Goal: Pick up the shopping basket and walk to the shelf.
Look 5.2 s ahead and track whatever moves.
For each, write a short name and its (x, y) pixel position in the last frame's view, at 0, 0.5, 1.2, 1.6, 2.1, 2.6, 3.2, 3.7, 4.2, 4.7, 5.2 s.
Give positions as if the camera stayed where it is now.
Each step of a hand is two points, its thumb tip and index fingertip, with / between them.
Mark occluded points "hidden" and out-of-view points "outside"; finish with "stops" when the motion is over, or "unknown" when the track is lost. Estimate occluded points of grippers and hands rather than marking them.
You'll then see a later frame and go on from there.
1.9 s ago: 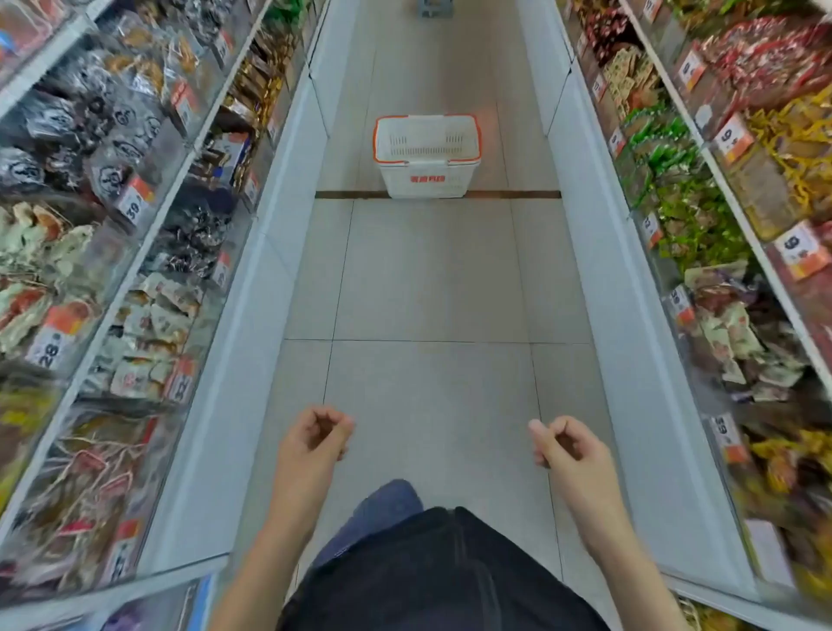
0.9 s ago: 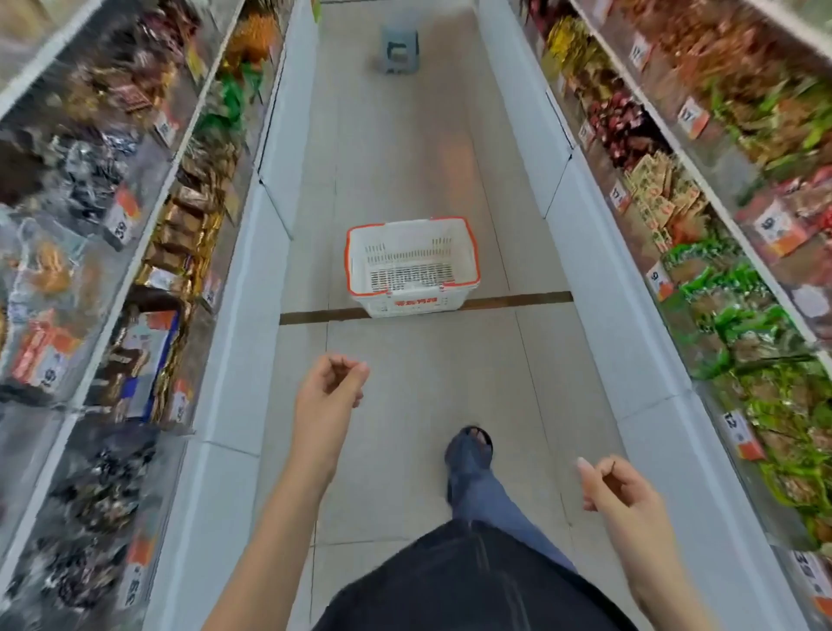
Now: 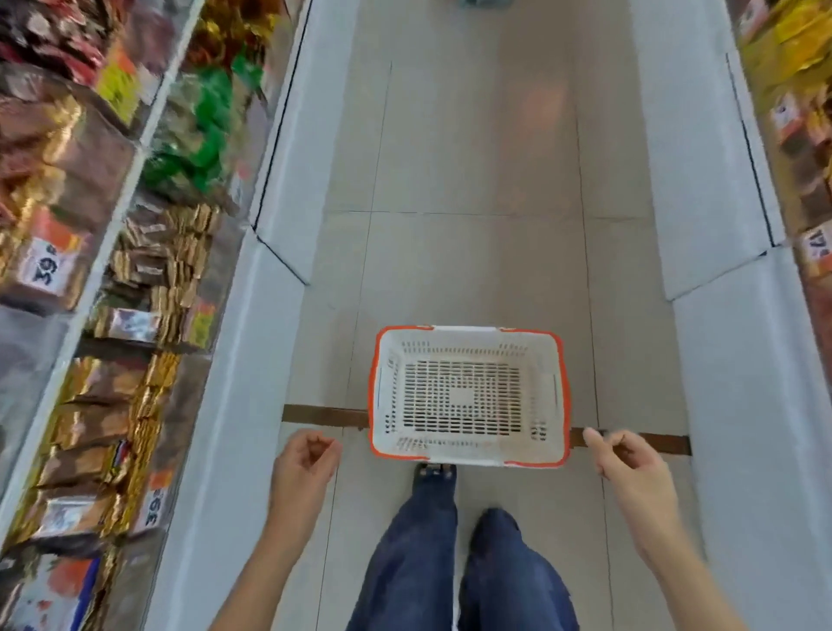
white shopping basket with orange handles: (468, 396) (469, 395) (463, 355) (444, 241) (468, 58) outside outside outside outside outside outside
left hand: (339, 441)/(336, 444) (401, 395)/(374, 376) (358, 337)/(335, 325) (266, 211)/(221, 192) (293, 49)/(268, 25) outside outside outside outside outside outside
right hand: (586, 433)/(600, 463) (534, 401)/(567, 383) (586, 368)/(593, 373) (644, 251)/(666, 259) (665, 60)/(682, 59) outside outside outside outside outside outside

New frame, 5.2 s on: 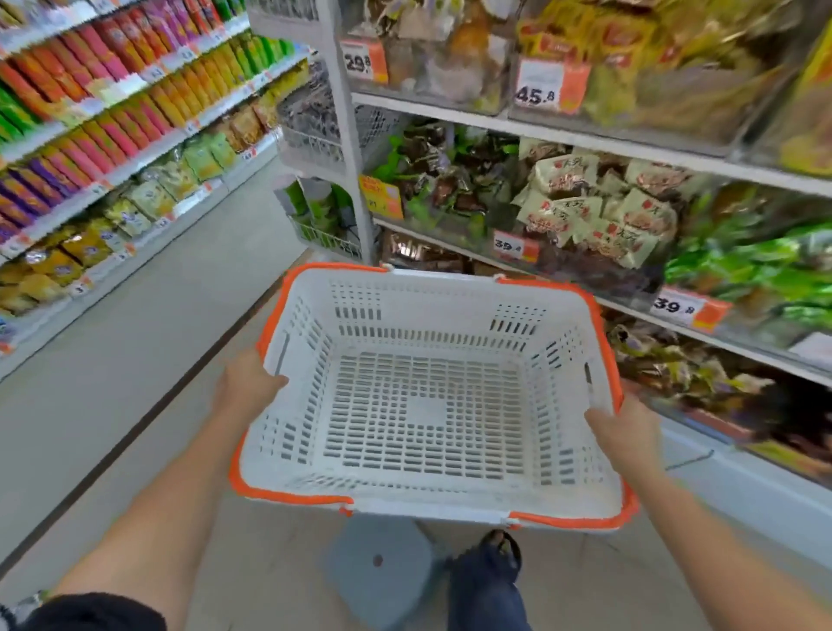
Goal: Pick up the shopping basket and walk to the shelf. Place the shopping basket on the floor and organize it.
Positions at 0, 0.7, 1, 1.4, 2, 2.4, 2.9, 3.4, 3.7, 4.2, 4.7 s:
white shopping basket with orange handles: (432, 397) (454, 402) (430, 398) (416, 399) (398, 386) (381, 371) (369, 363) (413, 382) (461, 400) (526, 445) (520, 455)
left hand: (289, 380)/(269, 361) (345, 356)/(341, 344) (348, 351)/(346, 338) (352, 362)/(350, 354) (331, 369)/(324, 366) (310, 348)/(304, 349) (284, 336)/(281, 343) (320, 343)/(311, 350) (373, 356)/(362, 357) (449, 409)/(447, 406) (456, 437)/(451, 411)
right hand: (598, 416)/(600, 413) (586, 440)/(590, 448) (522, 442)/(530, 447) (482, 430)/(489, 437) (457, 407)/(464, 410) (445, 393)/(449, 394) (448, 381)/(445, 384) (500, 408)/(501, 407) (555, 446)/(560, 445) (630, 505)/(639, 507) (611, 496)/(620, 495)

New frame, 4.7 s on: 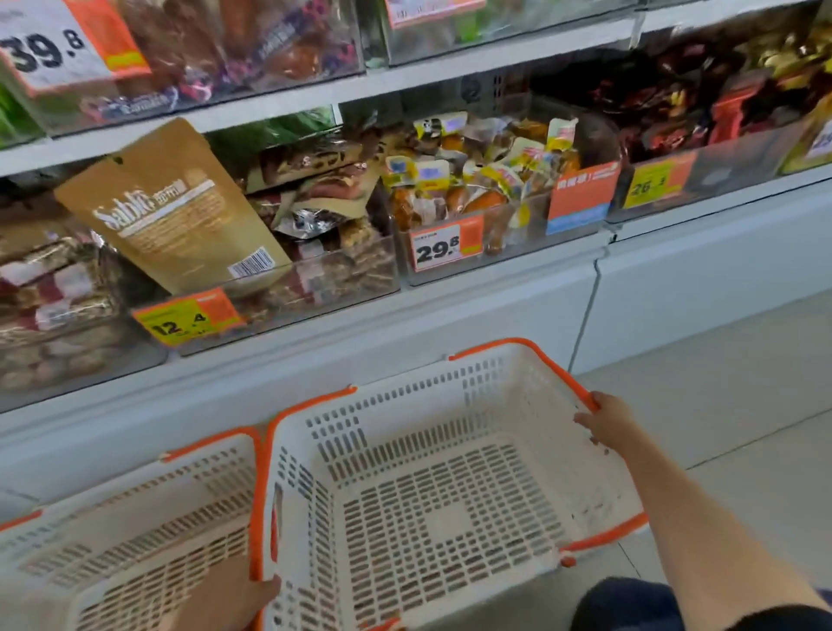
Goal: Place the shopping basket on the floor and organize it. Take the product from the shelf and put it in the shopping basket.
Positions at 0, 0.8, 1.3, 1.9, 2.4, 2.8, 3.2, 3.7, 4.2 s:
white shopping basket with orange handles: (442, 494) (469, 482) (448, 490) (496, 467) (462, 471) (448, 444) stops
white shopping basket with orange handles: (137, 553) (137, 553) (137, 553) (85, 627) outside outside stops
brown Sablé pouch: (175, 215) (175, 215) (175, 215) (175, 215) (175, 215) (175, 215) (160, 221) outside outside
left hand: (310, 580)/(275, 542) (298, 555)/(247, 528) (291, 557)/(253, 513) (296, 536)/(281, 509) (273, 547)/(280, 517) (32, 347)/(54, 335) (13, 378)/(12, 358) outside outside
right hand: (579, 417)/(583, 407) (582, 418)/(587, 409) (576, 433)/(582, 383) (290, 541)/(309, 515) (266, 541)/(268, 528) (199, 244)/(213, 213) (192, 174)/(199, 182) outside (122, 569)/(120, 567)

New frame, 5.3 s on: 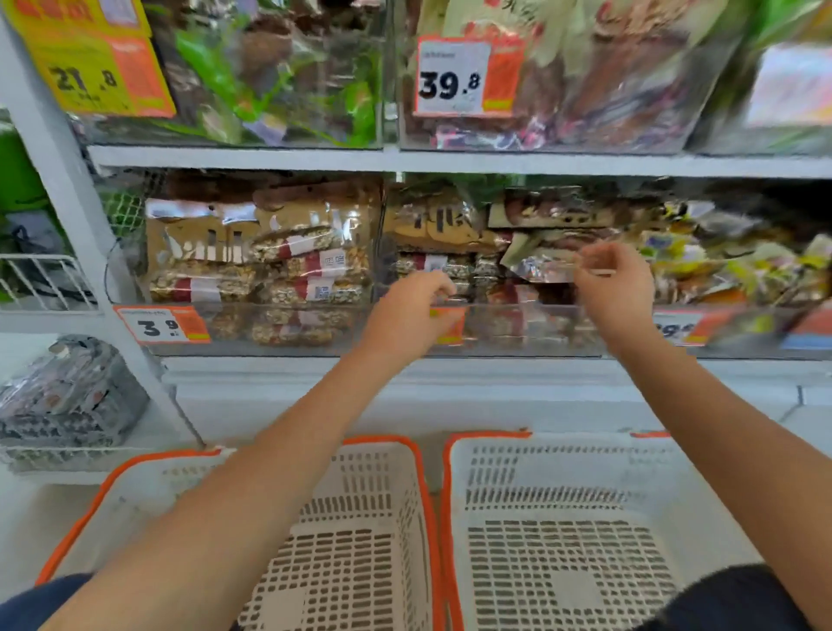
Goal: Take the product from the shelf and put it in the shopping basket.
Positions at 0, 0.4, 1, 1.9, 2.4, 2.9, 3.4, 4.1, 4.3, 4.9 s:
brown Sablé pouch: (435, 221) (438, 222) (429, 209) (383, 281) (230, 561) (159, 573) (182, 563) (197, 545) stops
pair of brown Sablé pouches: (553, 234) (563, 238) (548, 235) (531, 232) (278, 446) (186, 567) (196, 609) outside outside outside
left hand: (458, 310)/(454, 292) (416, 212)/(390, 204) (443, 257)/(457, 249) (389, 248)/(386, 232) (225, 424)/(208, 432) (142, 563)/(145, 529) (129, 574)/(117, 552) (213, 564)/(214, 551) (214, 593)/(216, 565) outside
right hand: (576, 267)/(576, 255) (640, 216)/(649, 237) (600, 208)/(611, 219) (575, 226)/(580, 267) (316, 432)/(322, 468) (224, 570)/(210, 593) outside (267, 535)/(243, 535) (312, 514)/(286, 513) (357, 478)/(333, 476)

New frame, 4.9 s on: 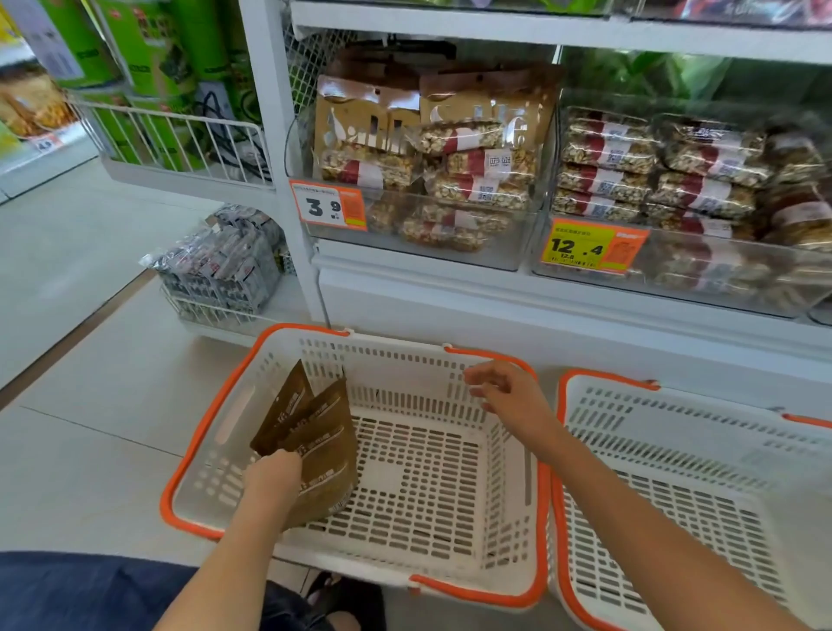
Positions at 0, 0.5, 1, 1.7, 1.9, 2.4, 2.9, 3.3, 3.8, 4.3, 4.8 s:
pair of brown Sablé pouches: (318, 468) (347, 463) stops
bunch of wrapped nut bars: (611, 143) (611, 143) (633, 143) (698, 128) (678, 208) (459, 495) (527, 469) stops
bunch of wrapped nut bars: hidden hidden hidden hidden (604, 165) (604, 165) (604, 165) (609, 165) (616, 174) (649, 135) (479, 432)
left hand: (288, 475)/(294, 468) (411, 293)/(420, 290) (584, 201)/(609, 126) (613, 182)/(641, 89) (559, 254)/(578, 177) (434, 530)/(444, 462) (576, 249)/(574, 228) (578, 200)/(591, 135) (570, 199)/(600, 139) (584, 177)/(621, 102) (468, 464)/(459, 398)
right hand: (484, 386)/(465, 378) (606, 237)/(592, 221) (611, 216)/(633, 129) (646, 181)/(660, 92) (598, 254)/(599, 168) (463, 526)/(458, 456) (647, 214)/(662, 190) (602, 218)/(627, 128) (610, 210)/(623, 140) (644, 184)/(660, 108) (480, 451)/(468, 396)

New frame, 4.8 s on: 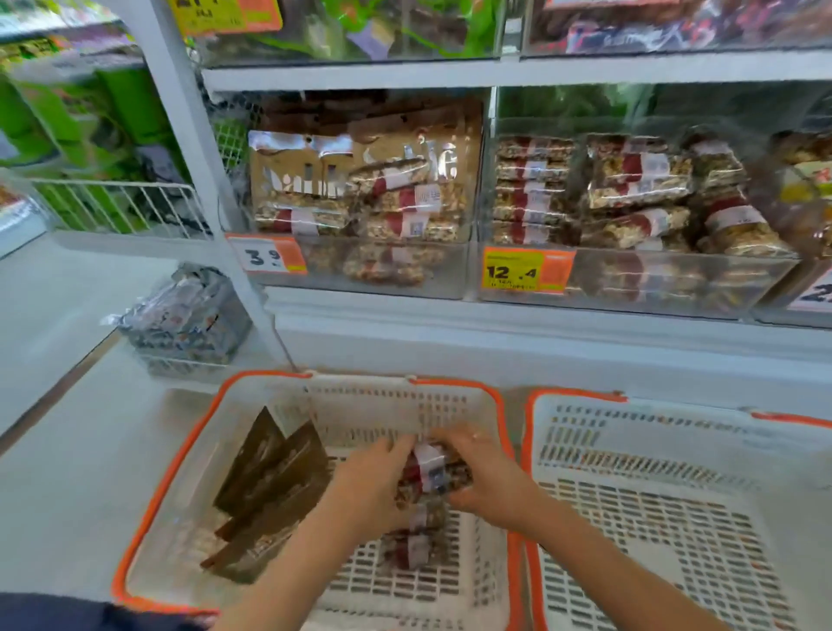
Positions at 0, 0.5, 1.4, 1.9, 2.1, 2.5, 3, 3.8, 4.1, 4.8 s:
bunch of wrapped nut bars: (432, 471) (426, 556) (426, 556) (426, 556) (426, 556) (426, 556) hidden hidden hidden hidden
bunch of wrapped nut bars: (529, 208) (529, 208) (539, 207) (551, 201) (589, 158) (436, 395) (399, 530) (418, 510) hidden hidden
bunch of wrapped nut bars: (634, 195) (634, 195) (624, 203) (638, 191) (660, 150) (491, 398) (431, 542) (457, 520) hidden hidden
bunch of wrapped nut bars: hidden hidden (531, 169) (531, 169) (531, 169) (531, 169) (531, 169) (531, 169) (531, 169) (530, 194)
left hand: (428, 505)/(417, 435) (439, 471)/(430, 429) (524, 260)/(545, 186) (541, 238)/(541, 189) (578, 209)/(561, 150) (456, 423)/(427, 405) (437, 582)/(406, 521) (518, 231)/(531, 212) (548, 254)/(557, 195) (535, 209)/(537, 148)
right hand: (438, 490)/(423, 432) (488, 426)/(482, 407) (641, 249)/(630, 178) (632, 236)/(653, 161) (624, 212)/(670, 137) (461, 405)/(494, 376) (427, 564)/(439, 527) (611, 209)/(633, 175) (583, 212)/(629, 158) (590, 212)/(632, 159)

